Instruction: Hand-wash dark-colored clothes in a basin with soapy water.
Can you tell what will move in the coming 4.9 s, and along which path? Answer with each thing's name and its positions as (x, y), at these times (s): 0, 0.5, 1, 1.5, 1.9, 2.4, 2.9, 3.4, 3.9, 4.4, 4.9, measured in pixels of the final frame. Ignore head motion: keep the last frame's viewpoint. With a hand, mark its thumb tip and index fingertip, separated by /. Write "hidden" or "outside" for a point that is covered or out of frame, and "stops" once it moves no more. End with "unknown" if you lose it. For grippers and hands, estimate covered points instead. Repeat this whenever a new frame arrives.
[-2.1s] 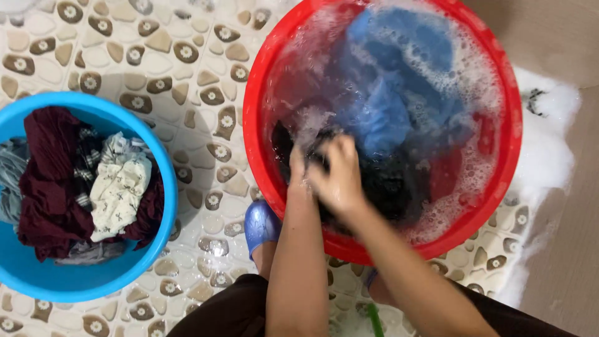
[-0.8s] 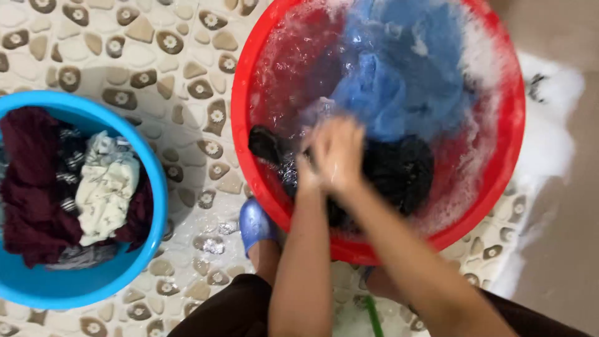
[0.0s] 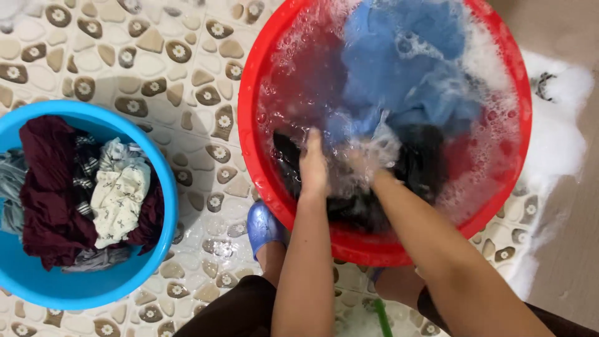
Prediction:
plain black garment: (342, 183) (496, 8) outside (504, 122) (484, 110) (429, 155) (441, 222) (407, 113) (413, 196) (407, 175) (399, 108)
left hand: (309, 129)/(322, 135) (431, 161)/(388, 74) (451, 72)/outside unknown

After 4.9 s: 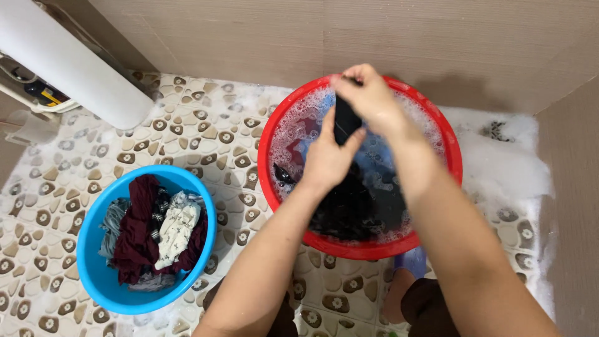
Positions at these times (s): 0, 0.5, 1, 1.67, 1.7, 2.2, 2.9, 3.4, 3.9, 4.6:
plain black garment: (346, 136) (347, 168) (350, 168) (250, 96) (247, 95) (312, 111) (290, 113) (266, 96) (287, 100) (287, 113)
left hand: (362, 136)/(328, 106) (349, 112)/(367, 132) (373, 140)/(340, 124) (276, 85)/(275, 83) (279, 86)/(278, 82) (326, 127)/(319, 118) (340, 127)/(331, 90) (288, 75)/(299, 77) (325, 92)/(327, 74) (296, 84)/(315, 84)
right hand: (335, 80)/(342, 83) (373, 67)/(359, 45) (337, 82)/(338, 77) (291, 128)/(317, 76) (291, 124)/(314, 73) (318, 174)/(301, 147) (321, 145)/(318, 90) (313, 124)/(340, 61) (348, 143)/(315, 119) (354, 92)/(353, 81)

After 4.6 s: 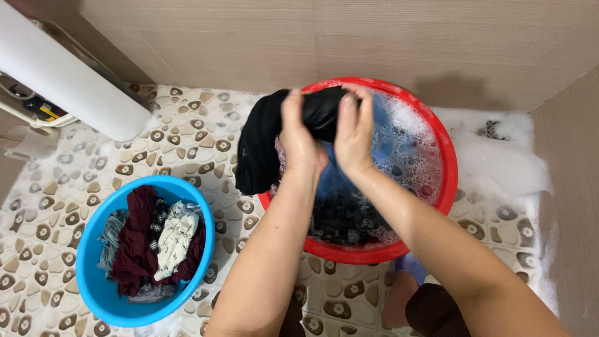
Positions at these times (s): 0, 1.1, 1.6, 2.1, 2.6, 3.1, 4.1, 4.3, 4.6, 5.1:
plain black garment: (276, 122) (256, 126) (293, 137) (309, 131) (131, 205) (150, 260) stops
black shorts with white drawstring: (346, 217) (346, 217) (346, 217) (346, 217) (346, 217) (346, 217) (353, 188) (363, 162) (387, 141) (369, 168)
left hand: (290, 92)/(309, 92) (261, 88)/(275, 96) (321, 95)/(329, 93) (351, 91)/(353, 89) (139, 167)/(160, 173) (216, 120)/(212, 112) (358, 137)/(355, 136) (377, 99)/(377, 102) (287, 83)/(287, 88) (363, 165)/(339, 161)
right hand: (347, 98)/(347, 88) (298, 182)/(324, 89) (354, 94)/(344, 100) (343, 107)/(329, 118) (319, 102)/(317, 105) (353, 136)/(356, 120) (393, 233)/(381, 204) (376, 191)/(375, 186) (436, 119)/(433, 114) (378, 189)/(397, 188)

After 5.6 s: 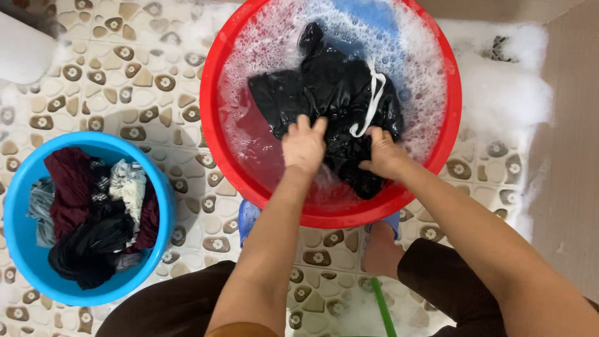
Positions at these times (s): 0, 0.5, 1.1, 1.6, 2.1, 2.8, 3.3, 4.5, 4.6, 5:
black shorts with white drawstring: (337, 108) (327, 107) (307, 104) (334, 141) (312, 126) (325, 111) (321, 103) (322, 96) (323, 98) (325, 90)
left hand: (319, 140)/(321, 121) (274, 118)/(289, 98) (297, 162)/(287, 140) (257, 123)/(259, 116) unknown
right hand: (360, 169)/(369, 130) (394, 104)/(384, 103) (351, 159)/(348, 137) (432, 87)/(386, 70) (486, 6)/outside (379, 139)/(374, 136) (336, 149)/(350, 151) (383, 109)/(389, 100) (404, 110)/(393, 102) (347, 132)/(347, 122)

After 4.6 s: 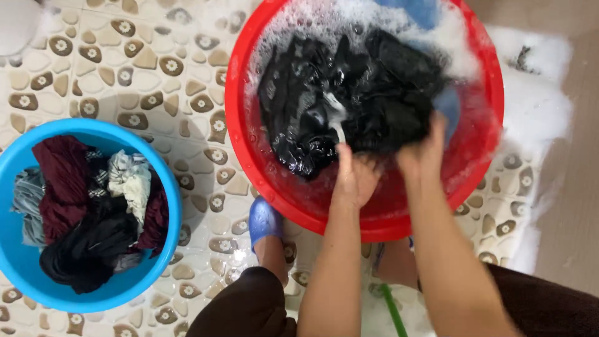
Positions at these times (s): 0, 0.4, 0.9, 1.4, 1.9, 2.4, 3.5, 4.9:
black shorts with white drawstring: (342, 98) (345, 91) (345, 108) (345, 104) (348, 94) (363, 90) (360, 101) (369, 107)
left hand: (346, 144)/(368, 135) (306, 140)/(318, 128) (340, 148)/(350, 139) (347, 149)/(353, 145) (340, 151)/(349, 146) (322, 150)/(337, 141) (337, 154)/(346, 153) (344, 153)/(354, 150)
right hand: (415, 116)/(400, 104) (356, 135)/(353, 121) (352, 131)/(368, 120) (367, 120)/(390, 107) (350, 139)/(374, 124) (427, 125)/(405, 118) (356, 143)/(372, 129) (351, 145)/(367, 130)

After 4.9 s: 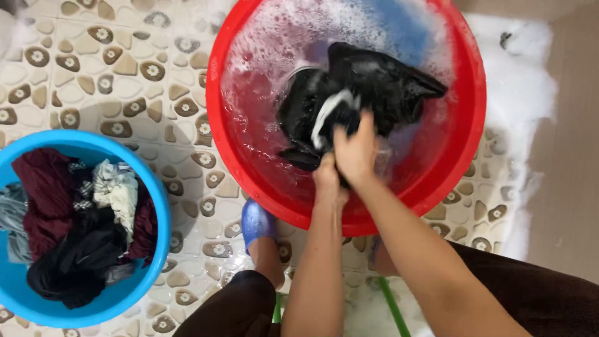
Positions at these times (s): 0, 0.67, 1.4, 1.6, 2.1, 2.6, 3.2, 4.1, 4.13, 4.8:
black shorts with white drawstring: (351, 98) (355, 55) (332, 115) (319, 100) (311, 105) (326, 103) (316, 110) (305, 123) (307, 123) (336, 138)
blue garment: (398, 33) (398, 33) (398, 33) (398, 33) (386, 55) (399, 38) (381, 50) stops
left hand: (330, 146)/(340, 143) (259, 46)/(282, 36) (314, 133)/(318, 139) (319, 131)/(324, 134) (324, 141)/(329, 133) (315, 136)/(324, 128) (296, 138)/(307, 130) (313, 138)/(324, 136) (314, 137)/(325, 135) (312, 135)/(319, 132)
right hand: (335, 138)/(350, 122) (458, 2)/outside (409, 143)/(422, 145) (351, 131)/(367, 130) (323, 149)/(342, 134) (392, 79)/(409, 67) (342, 117)/(343, 89) (321, 118)/(335, 122) (327, 112)/(340, 116) (386, 135)/(378, 134)

